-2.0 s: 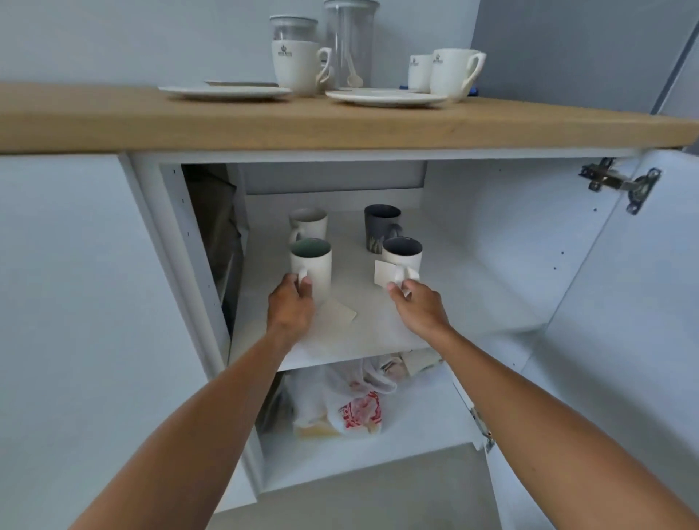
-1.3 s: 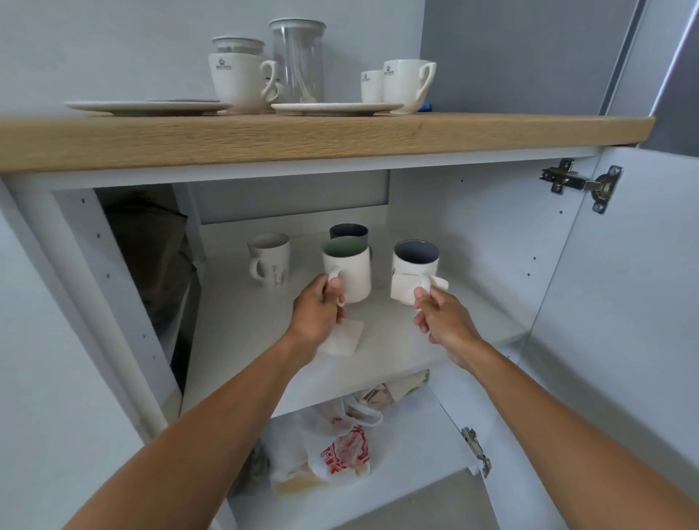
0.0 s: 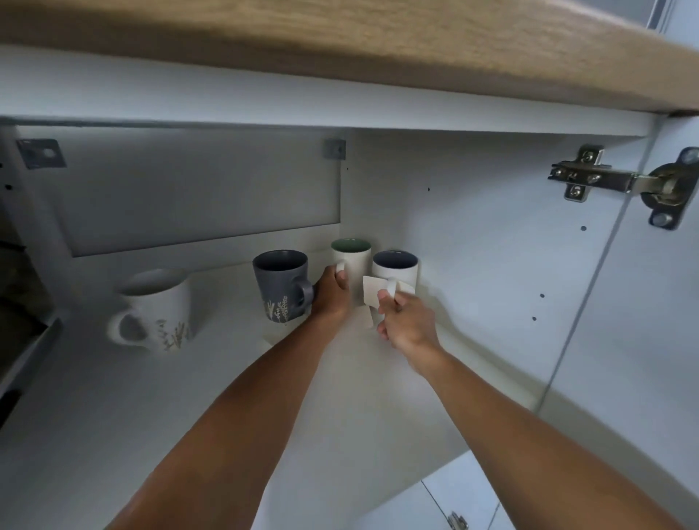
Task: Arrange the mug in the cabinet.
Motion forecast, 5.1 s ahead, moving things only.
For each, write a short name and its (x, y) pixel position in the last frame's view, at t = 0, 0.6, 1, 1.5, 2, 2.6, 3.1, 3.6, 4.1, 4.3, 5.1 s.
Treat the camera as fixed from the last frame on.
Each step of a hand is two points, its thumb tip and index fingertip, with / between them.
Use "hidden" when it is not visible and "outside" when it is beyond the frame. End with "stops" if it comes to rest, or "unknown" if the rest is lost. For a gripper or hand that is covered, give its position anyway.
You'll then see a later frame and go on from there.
white mug with plant pattern: (157, 310) (157, 310) (157, 310) (157, 310) (155, 307) (213, 313) (381, 319) (410, 313) (420, 303) stops
dark gray mug with plant pattern: (282, 285) (282, 285) (282, 285) (282, 285) (277, 289) (346, 326) (469, 350) (486, 346) (473, 340) (473, 339) (483, 322)
left hand: (339, 270)/(337, 273) (341, 288)/(330, 273) (349, 331)/(333, 304) (175, 354)/(166, 332) (121, 322)/(130, 338) (181, 322)/(195, 336) (351, 316)/(359, 343) (385, 307)/(394, 331) (398, 302)/(410, 318) (382, 309)/(391, 319) (347, 417)/(314, 368)
right hand: (387, 290)/(385, 312) (379, 302)/(389, 314) (395, 336)/(415, 318) (301, 328)/(328, 305) (291, 286)/(292, 308) (376, 323)/(365, 354) (493, 352)/(476, 387) (505, 354)/(483, 381) (496, 342)/(472, 370) (495, 340)/(471, 366) (486, 475)/(529, 409)

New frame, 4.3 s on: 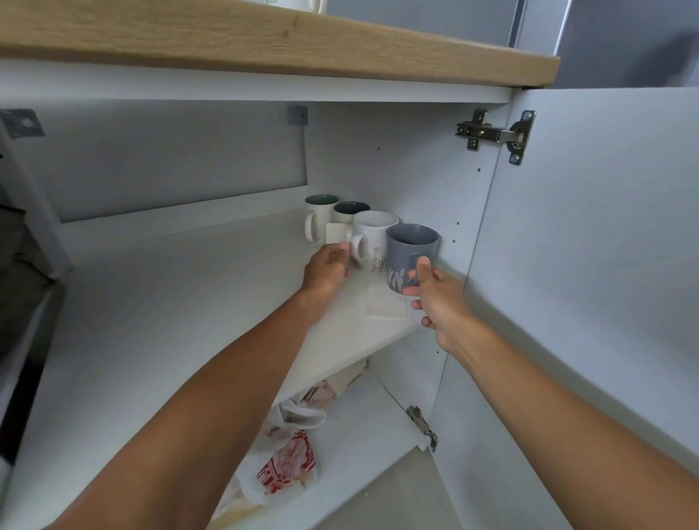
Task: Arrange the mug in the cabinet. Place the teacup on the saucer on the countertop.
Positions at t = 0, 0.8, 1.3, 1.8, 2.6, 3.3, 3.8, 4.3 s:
dark gray mug with plant pattern: (411, 257) (418, 245) (418, 245) (418, 245) hidden hidden hidden hidden
white teacup with logo: (295, 5) (295, 5) (295, 5) (295, 5) (295, 5) outside outside outside
left hand: (345, 244)/(353, 252) (323, 301)/(296, 281) (296, 228)/(226, 236) unknown
right hand: (425, 255)/(409, 276) (405, 312)/(442, 292) unknown

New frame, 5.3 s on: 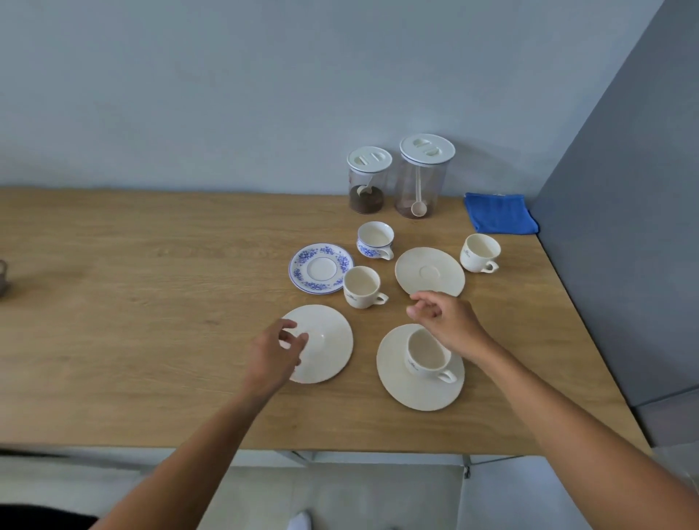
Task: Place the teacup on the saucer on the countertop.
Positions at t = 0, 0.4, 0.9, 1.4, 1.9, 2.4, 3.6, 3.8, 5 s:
white teacup with logo: (362, 286) (362, 286) (345, 288) (314, 325) (307, 329) stops
blue floral teacup: (376, 239) (376, 239) (376, 239) (376, 239) (376, 239) (376, 239) (375, 236) (357, 238) (320, 259)
left hand: (304, 335)/(296, 327) (278, 338)/(274, 332) (277, 337)/(273, 338) (277, 336)/(273, 337) (278, 337)/(272, 337) (275, 308)/(275, 311) (295, 278)/(295, 280) stops
right hand: (408, 309)/(409, 298) (378, 295)/(379, 299) (364, 298)/(363, 303) (337, 335)/(335, 338) (330, 341)/(331, 344) (352, 300)/(360, 291) (382, 253)/(381, 254) (366, 255)/(364, 255) (331, 274)/(331, 275)

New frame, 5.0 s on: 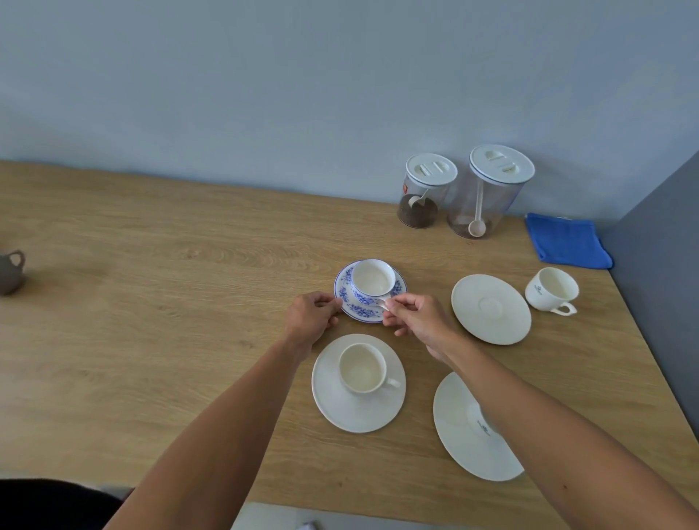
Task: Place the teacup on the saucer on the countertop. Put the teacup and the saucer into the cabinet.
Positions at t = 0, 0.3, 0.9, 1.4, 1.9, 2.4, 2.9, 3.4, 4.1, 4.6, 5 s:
white teacup with logo: (482, 421) (482, 421) (482, 421) (482, 421) (482, 421) (482, 421) (482, 421) (482, 421) (501, 415) (522, 415) (530, 450)
small white teacup with logo: (552, 291) (552, 291) (552, 291) (552, 290) (521, 286) (498, 296) stops
plain white saucer: (477, 429) (477, 429) (477, 429) (477, 429) (477, 429) (477, 429) (477, 429) (477, 429) (484, 423) (502, 425) (508, 454)
left hand: (341, 300)/(339, 303) (332, 288)/(329, 292) (464, 284)/(451, 278) (464, 314)/(457, 306) (461, 316)/(455, 308) (461, 316)/(454, 309) (469, 327)/(460, 323) (463, 379)/(449, 356) (466, 435)/(446, 382) (485, 441)/(467, 387) (488, 480)/(468, 413)
right hand: (386, 302)/(385, 303) (414, 298)/(416, 292) (579, 303)/(584, 298) (576, 307)/(572, 307) (550, 305)/(548, 307) (528, 315)/(524, 317) (533, 325)/(529, 317) (529, 409)/(529, 381) (507, 450)/(528, 399) (530, 452)/(548, 396) (540, 492)/(558, 422)

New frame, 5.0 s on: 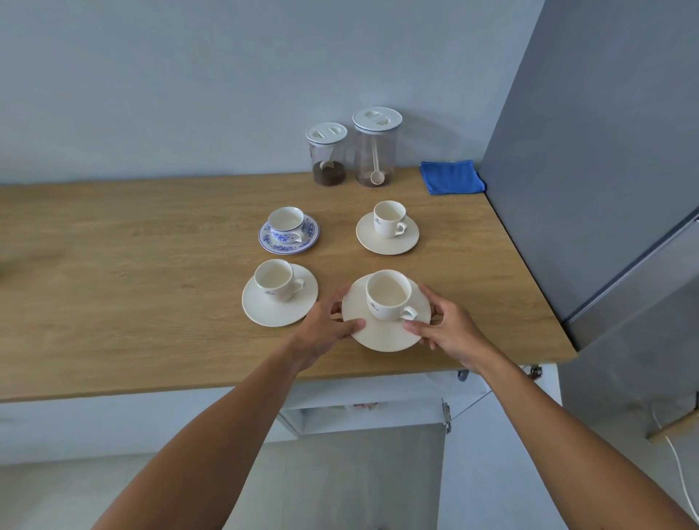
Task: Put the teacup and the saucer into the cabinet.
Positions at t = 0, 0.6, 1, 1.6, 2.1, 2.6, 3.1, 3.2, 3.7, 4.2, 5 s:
white teacup with logo: (389, 295) (354, 418) (340, 514) (370, 417) (382, 362) (386, 331) (381, 300) (381, 295) (383, 283) (382, 283) (379, 314)
plain white saucer: (387, 313) (349, 436) (336, 529) (367, 430) (380, 373) (383, 342) (379, 311) (379, 306) (381, 294) (381, 295) (377, 320)
left hand: (365, 325)/(355, 290) (325, 444)/(329, 392) (316, 519)/(324, 468) (354, 429)/(356, 403) (366, 375)/(364, 348) (371, 344)/(371, 325) (369, 310)/(366, 293) (369, 305)/(364, 287) (374, 296)/(365, 276) (372, 293)/(362, 277) (359, 350)/(350, 321)
right hand: (404, 327)/(421, 284) (371, 456)/(396, 392) outside/(379, 496) (381, 438)/(399, 400) (389, 381)/(406, 353) (392, 348)/(408, 323) (388, 318)/(403, 298) (387, 313)/(402, 293) (391, 295)/(404, 284) (393, 297)/(401, 294) (386, 355)/(400, 328)

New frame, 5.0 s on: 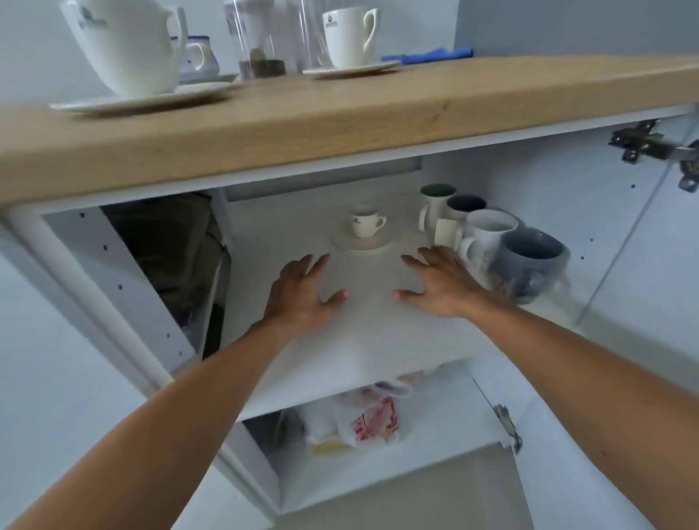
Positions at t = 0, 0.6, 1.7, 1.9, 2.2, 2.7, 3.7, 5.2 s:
white teacup with logo: (126, 46) (126, 46) (126, 46) (126, 46) (126, 46) (141, 50) outside (344, 291)
plain white saucer: (144, 99) (144, 99) (144, 99) (144, 99) (144, 99) (148, 85) outside (347, 320)
left hand: (345, 290)/(323, 253) (350, 396)/(311, 295) outside outside (62, 75)/(72, 81) (81, 82)/(96, 73) outside (323, 331)/(306, 295)
right hand: (393, 291)/(405, 253) (485, 399)/(493, 296) outside (190, 18)/(239, 22) (180, 63)/(214, 63) (182, 84)/(206, 76) outside (372, 329)/(371, 287)

